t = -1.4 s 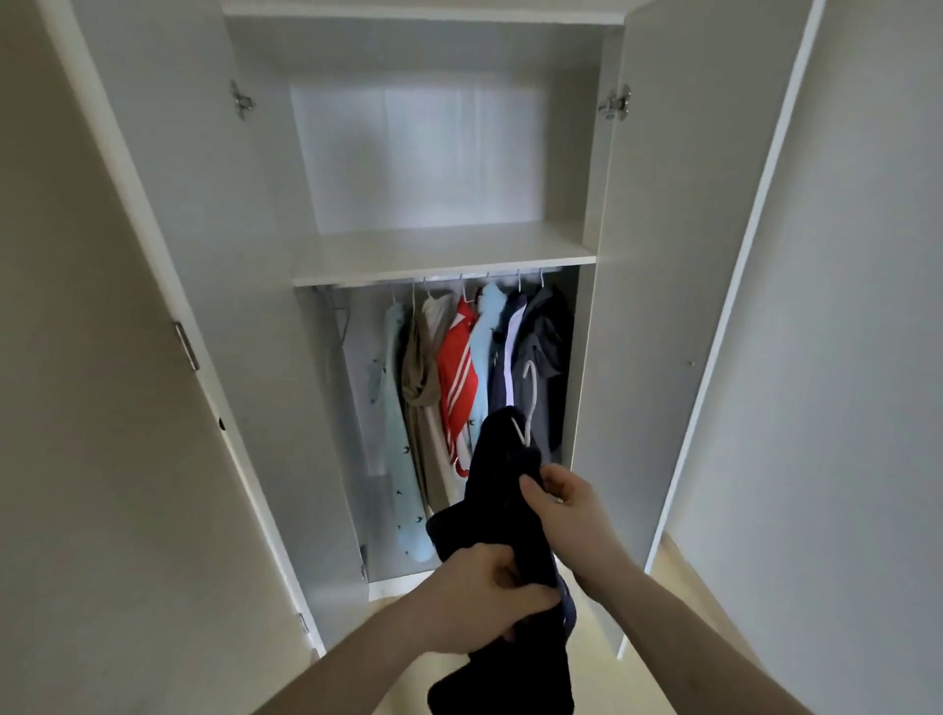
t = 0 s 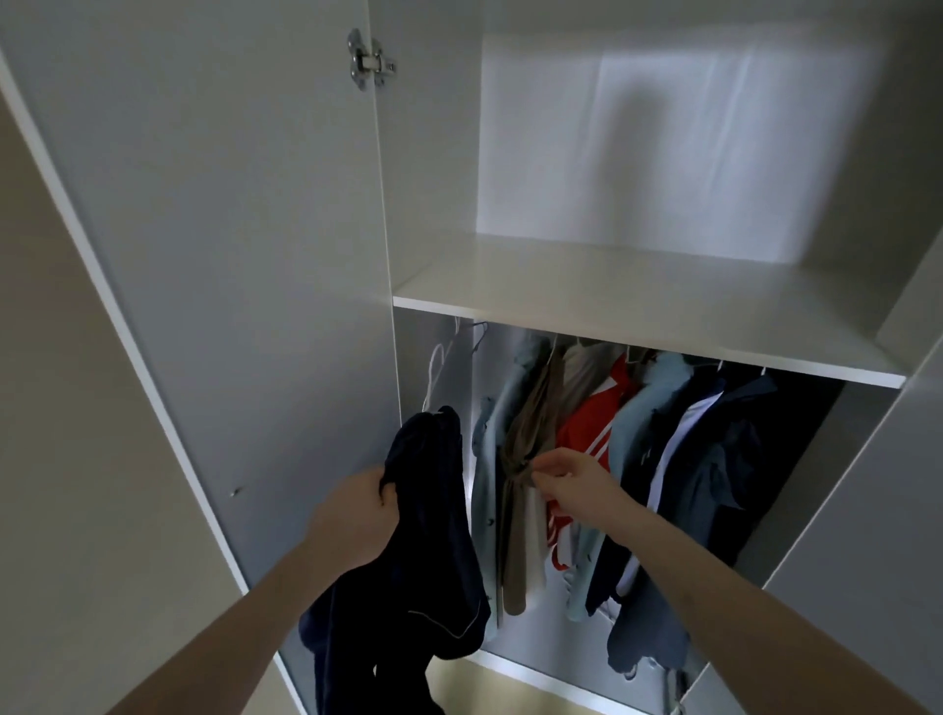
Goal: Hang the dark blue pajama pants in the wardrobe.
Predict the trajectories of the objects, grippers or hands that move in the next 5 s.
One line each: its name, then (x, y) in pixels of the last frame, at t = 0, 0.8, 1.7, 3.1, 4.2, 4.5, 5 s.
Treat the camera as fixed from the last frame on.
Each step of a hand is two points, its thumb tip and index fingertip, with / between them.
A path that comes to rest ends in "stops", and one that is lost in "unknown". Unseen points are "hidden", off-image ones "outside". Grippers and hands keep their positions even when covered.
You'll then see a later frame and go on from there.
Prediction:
dark blue pajama garment: (413, 568) (439, 496) (430, 492) (477, 481) (466, 475) stops
white hanger: (430, 391) (464, 342) (451, 340) hidden hidden hidden hidden
left hand: (388, 481)/(390, 496) (440, 394)/(437, 403) (421, 390)/(417, 399) (496, 380)/(491, 386) (443, 389)/(439, 384) (446, 394)/(437, 386) (462, 394)/(454, 393)
right hand: (533, 473)/(530, 463) (518, 416)/(516, 408) (495, 425)/(493, 415) (508, 419)/(508, 417) (518, 434)/(508, 415) (523, 436)/(509, 422) (517, 439)/(505, 424)

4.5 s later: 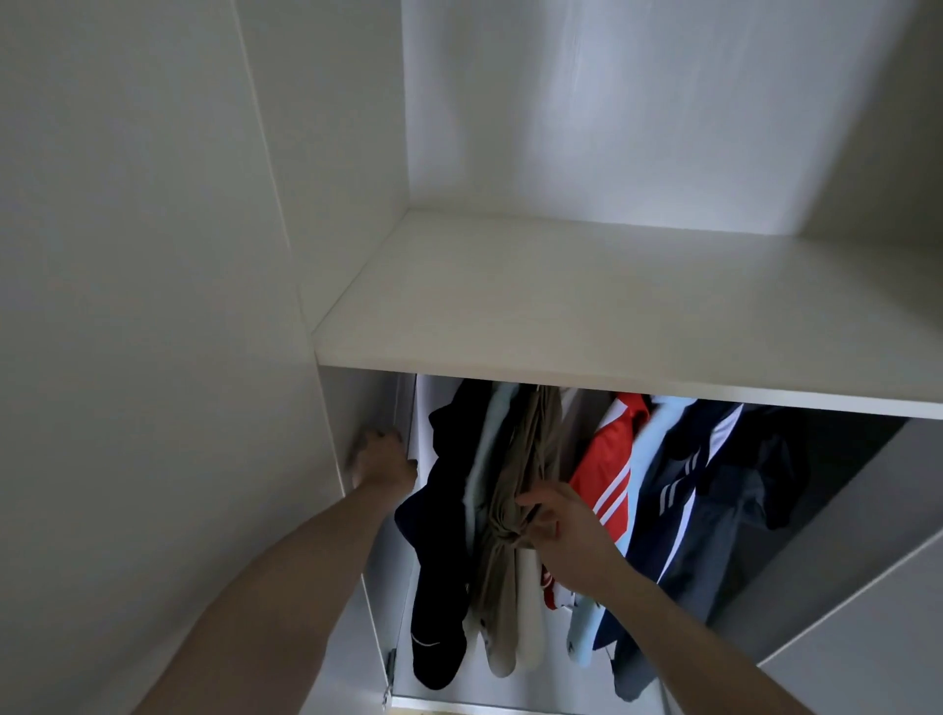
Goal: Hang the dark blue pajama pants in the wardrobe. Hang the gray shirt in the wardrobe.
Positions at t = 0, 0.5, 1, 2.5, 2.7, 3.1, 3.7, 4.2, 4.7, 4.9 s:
pink wire hanger: hidden (420, 419) (425, 404) outside outside hidden hidden hidden hidden hidden
left hand: (411, 458)/(394, 444) (434, 454)/(418, 450) (428, 420)/(435, 446) outside outside unknown
right hand: (547, 529)/(521, 507) (538, 534)/(516, 511) (560, 530)/(542, 505) outside outside unknown

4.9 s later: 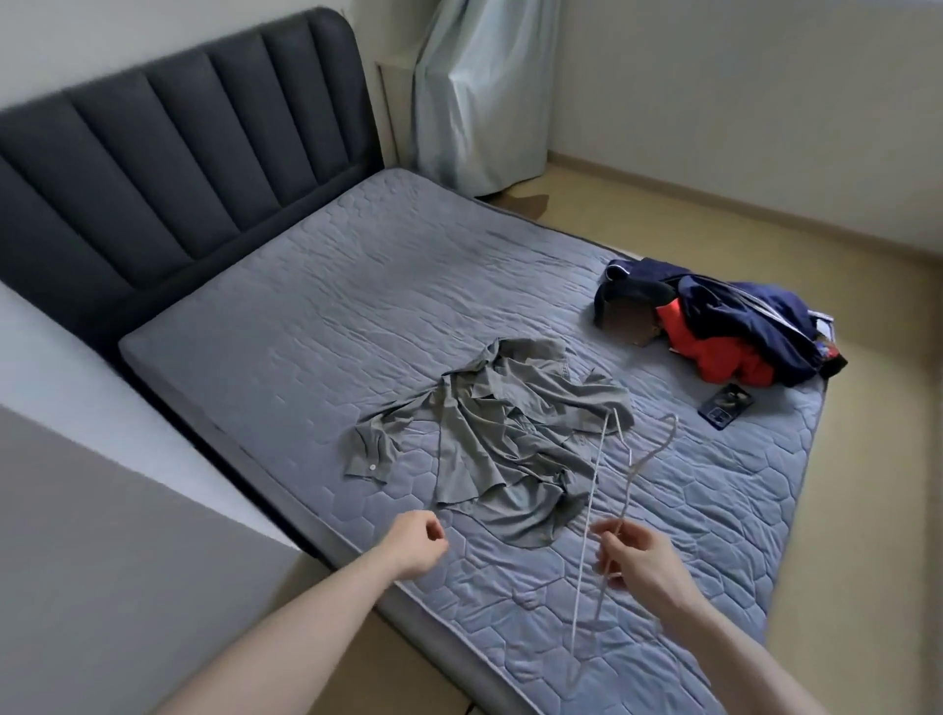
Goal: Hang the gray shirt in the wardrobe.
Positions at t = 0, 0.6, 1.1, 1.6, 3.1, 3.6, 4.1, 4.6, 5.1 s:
pink wire hanger: (607, 516) (610, 496) (607, 475) (641, 543) outside hidden hidden hidden hidden
gray shirt: (508, 435) (508, 435) (522, 424) (514, 548) outside outside hidden hidden hidden
left hand: (447, 545)/(443, 550) (491, 532)/(498, 527) (488, 486)/(491, 479) (525, 681)/(527, 693) unknown
right hand: (609, 542)/(591, 542) (618, 519)/(604, 515) (619, 509)/(607, 503) (647, 549)/(632, 546) outside/(554, 682) unknown

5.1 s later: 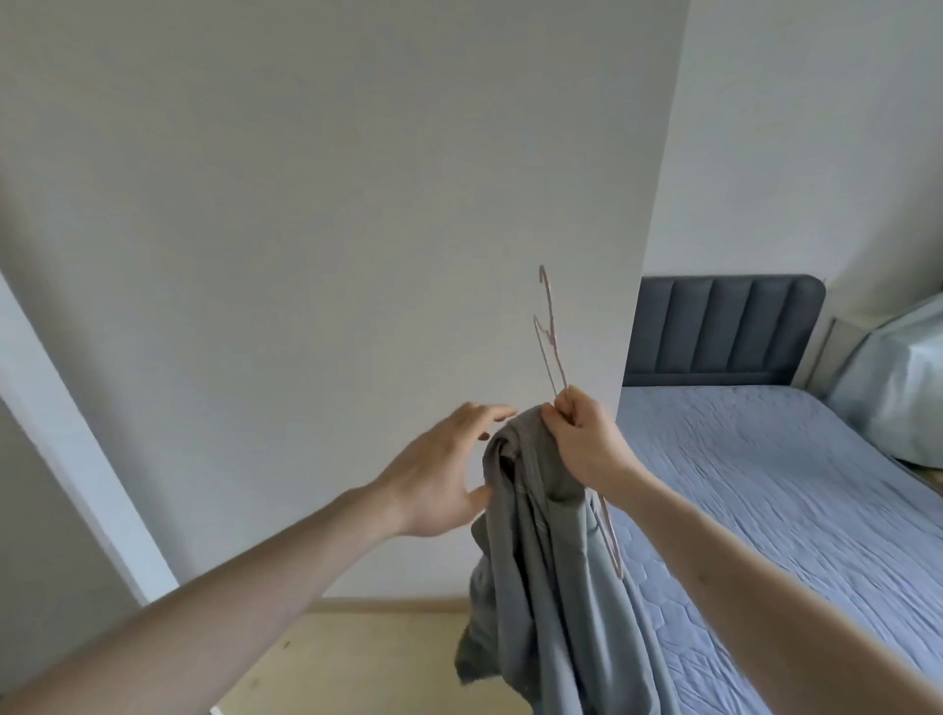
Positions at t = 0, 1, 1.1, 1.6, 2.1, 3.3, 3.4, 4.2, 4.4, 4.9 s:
pink wire hanger: (567, 398) (557, 480) (544, 463) (529, 402) (546, 382) (539, 450) (534, 458) (496, 443) (493, 437) (519, 416)
gray shirt: (553, 568) (455, 576) (446, 575) (473, 560) (488, 559) (351, 560) (341, 563) (371, 525) (404, 505) (422, 488)
left hand: (501, 478)/(509, 410) (528, 414)/(499, 415) (503, 437)/(491, 420) (405, 470)/(421, 449) (407, 440)/(434, 414) (374, 369)/(354, 389) (371, 364)/(348, 383) (352, 299)/(326, 321) (399, 293)/(369, 326) (422, 429)/(427, 425)
right hand: (551, 406)/(570, 420) (497, 476)/(538, 468) (503, 473)/(540, 463) (528, 425)/(544, 417) (554, 430)/(566, 403) (584, 429)/(596, 475) (583, 431)/(589, 479) (541, 419)/(547, 472) (530, 419)/(535, 472) (554, 406)/(566, 465)

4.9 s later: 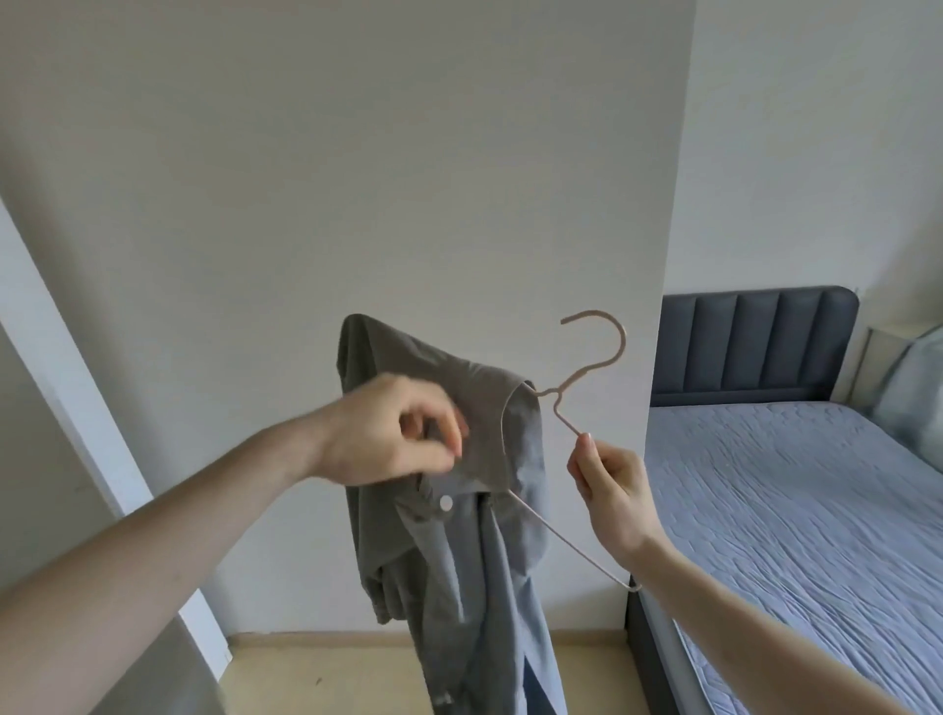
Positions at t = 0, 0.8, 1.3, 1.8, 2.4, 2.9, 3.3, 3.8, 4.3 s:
pink wire hanger: (548, 442) (545, 377) (475, 423) (474, 328) (470, 317) (373, 367) (102, 496) outside hidden
gray shirt: (457, 516) (429, 523) (441, 523) (450, 512) (481, 492) (431, 538) (273, 675) outside outside
left hand: (456, 459)/(460, 454) (439, 334)/(408, 355) (367, 363)/(325, 369) (394, 360)/(372, 384) (394, 369)/(362, 399) (337, 409)/(349, 412) (203, 572)/(129, 579) outside outside
right hand: (582, 432)/(597, 490) (523, 511)/(538, 502) (578, 413)/(587, 441) (461, 418)/(473, 423) (588, 398)/(613, 424) (500, 426)/(516, 454) (326, 541)/(359, 563) outside outside

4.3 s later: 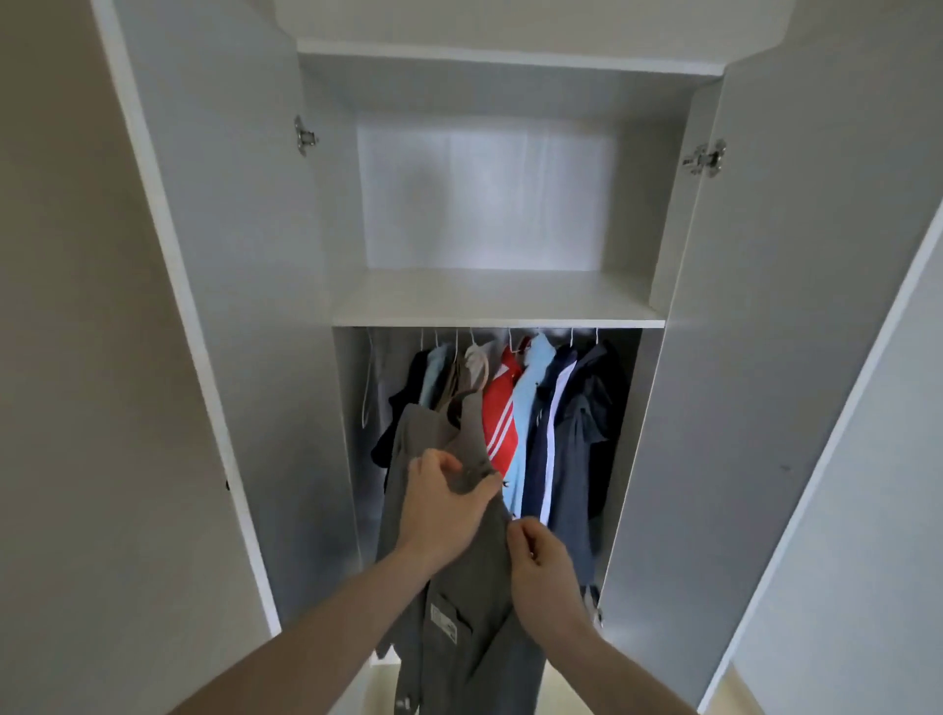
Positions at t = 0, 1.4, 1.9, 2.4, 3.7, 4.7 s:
gray shirt: (457, 575) (381, 431) (397, 440) (404, 440) (391, 428) (431, 424)
left hand: (499, 473)/(470, 470) (355, 425)/(354, 431) (376, 419)/(375, 428) (396, 385)/(398, 390) (398, 373)/(400, 380) (581, 479)/(590, 473)
right hand: (513, 529)/(505, 559) (413, 413)/(393, 389) (442, 413)/(438, 416) (444, 407)/(433, 408) (429, 410)/(420, 407) (639, 527)/(646, 501)

